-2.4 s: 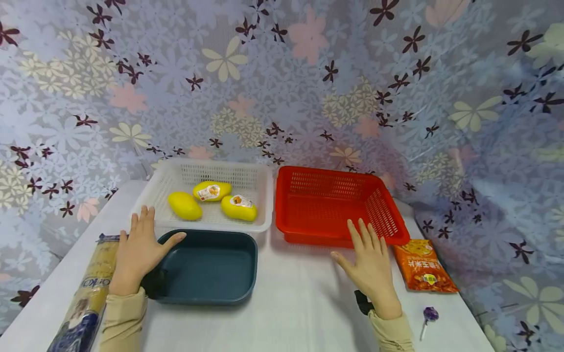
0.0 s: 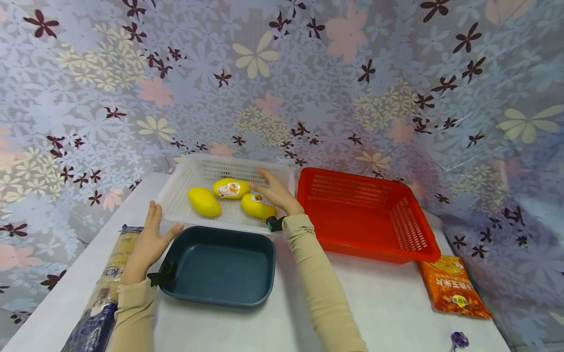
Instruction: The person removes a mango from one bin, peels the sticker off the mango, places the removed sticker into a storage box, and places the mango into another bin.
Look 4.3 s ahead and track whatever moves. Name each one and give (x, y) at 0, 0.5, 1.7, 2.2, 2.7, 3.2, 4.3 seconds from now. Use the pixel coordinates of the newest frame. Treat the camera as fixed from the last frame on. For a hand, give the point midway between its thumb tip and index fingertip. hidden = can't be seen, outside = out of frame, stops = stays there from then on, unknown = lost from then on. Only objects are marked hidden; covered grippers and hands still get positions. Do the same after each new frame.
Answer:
yellow mango: (258, 205) (258, 205) (256, 208) (253, 195) (253, 192) (263, 197) (295, 248)
white printed fruit sticker: (261, 198) (261, 198) (257, 200) (256, 187) (258, 184) (269, 189) (304, 241)
left hand: (179, 213) (179, 212) (177, 210) (178, 212) (178, 213) (177, 215) (266, 237)
right hand: (260, 177) (260, 182) (260, 202) (259, 189) (259, 184) (269, 189) (301, 237)

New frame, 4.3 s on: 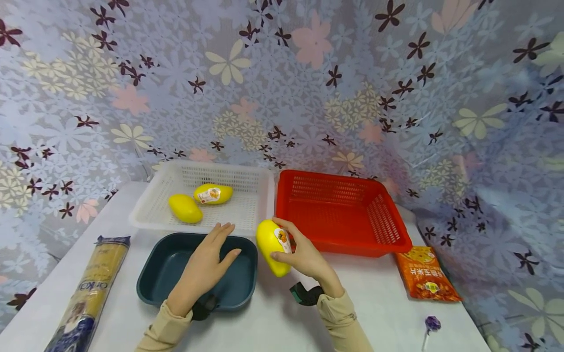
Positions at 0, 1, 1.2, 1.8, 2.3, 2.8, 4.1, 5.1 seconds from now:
yellow mango: (274, 247) (297, 287) (297, 288) (293, 287) stops
white printed fruit sticker: (282, 240) (301, 280) (302, 281) (296, 285) (296, 287) (297, 287) (296, 286) (233, 254)
left hand: (245, 238) (291, 270) (298, 275) (297, 276) (295, 274) (301, 267) (300, 271) (236, 248)
right hand: (279, 236) (298, 276) (298, 278) (299, 284) stops

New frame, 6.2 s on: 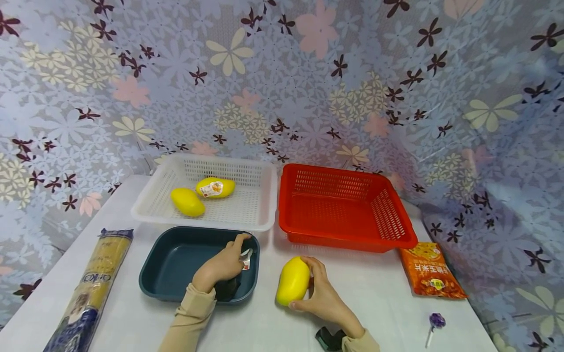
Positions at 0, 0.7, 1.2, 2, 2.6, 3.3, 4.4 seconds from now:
yellow mango: (293, 282) (292, 284) (295, 283) (353, 258) (352, 191) (321, 191) (304, 202)
left hand: (253, 249) (275, 231) (300, 227) (304, 230) stops
right hand: (302, 278) (299, 280) (304, 282) (361, 256) (359, 186) (327, 188) (317, 193)

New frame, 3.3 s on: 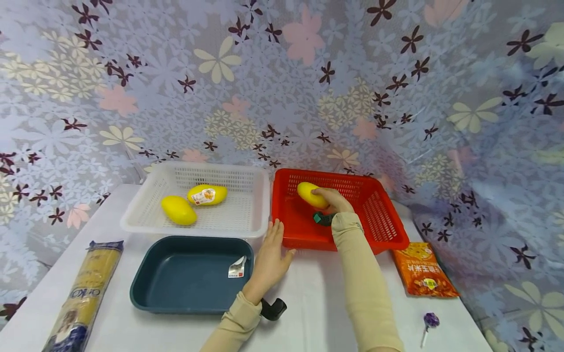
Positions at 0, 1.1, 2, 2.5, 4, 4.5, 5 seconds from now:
yellow mango: (314, 195) (297, 206) stops
left hand: (296, 236) (296, 237) (291, 247) (279, 251) (204, 176) (210, 168) (209, 173)
right hand: (320, 191) (310, 196) (301, 186) (283, 205) (260, 222) stops

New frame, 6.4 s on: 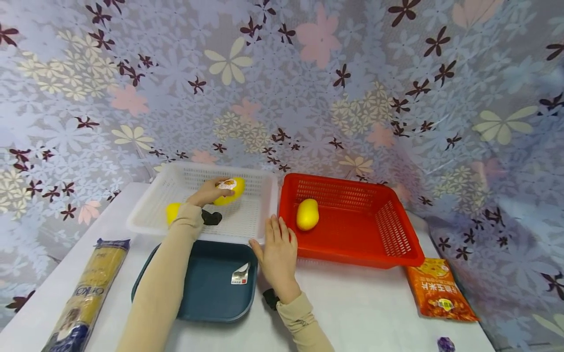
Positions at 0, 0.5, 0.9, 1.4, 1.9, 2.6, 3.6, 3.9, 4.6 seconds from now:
yellow mango: (228, 191) (238, 192) (238, 209) (238, 232) (264, 250) (300, 291) (296, 303) (296, 302) (300, 300)
white printed fruit sticker: (227, 185) (233, 189) (233, 208) (234, 236) (258, 254) (300, 290) (299, 304) (299, 304) (304, 304)
left hand: (240, 184) (247, 187) (247, 204) (248, 229) (274, 245) (309, 286) (302, 290) (301, 287) (310, 285)
right hand: (267, 228) (267, 228) (267, 228) (270, 230) (309, 239) (307, 289) (299, 299) stops

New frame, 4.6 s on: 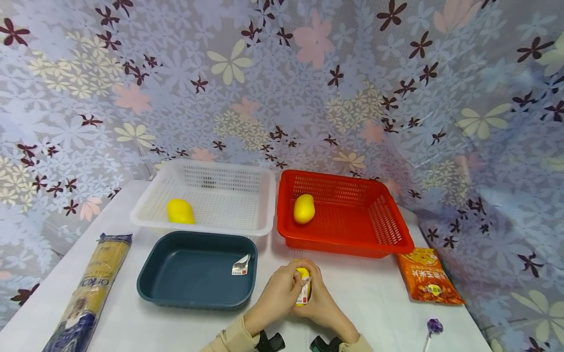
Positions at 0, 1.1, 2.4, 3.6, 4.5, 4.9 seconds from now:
yellow mango: (300, 286) (296, 284) (295, 286) (296, 287) (310, 286) (336, 263)
white printed fruit sticker: (303, 289) (308, 288) (222, 259) stops
left hand: (309, 273) (310, 276) (225, 255) (287, 224) (302, 228) (301, 227)
right hand: (298, 284) (300, 282) (299, 282) (299, 282) (312, 280) (341, 257)

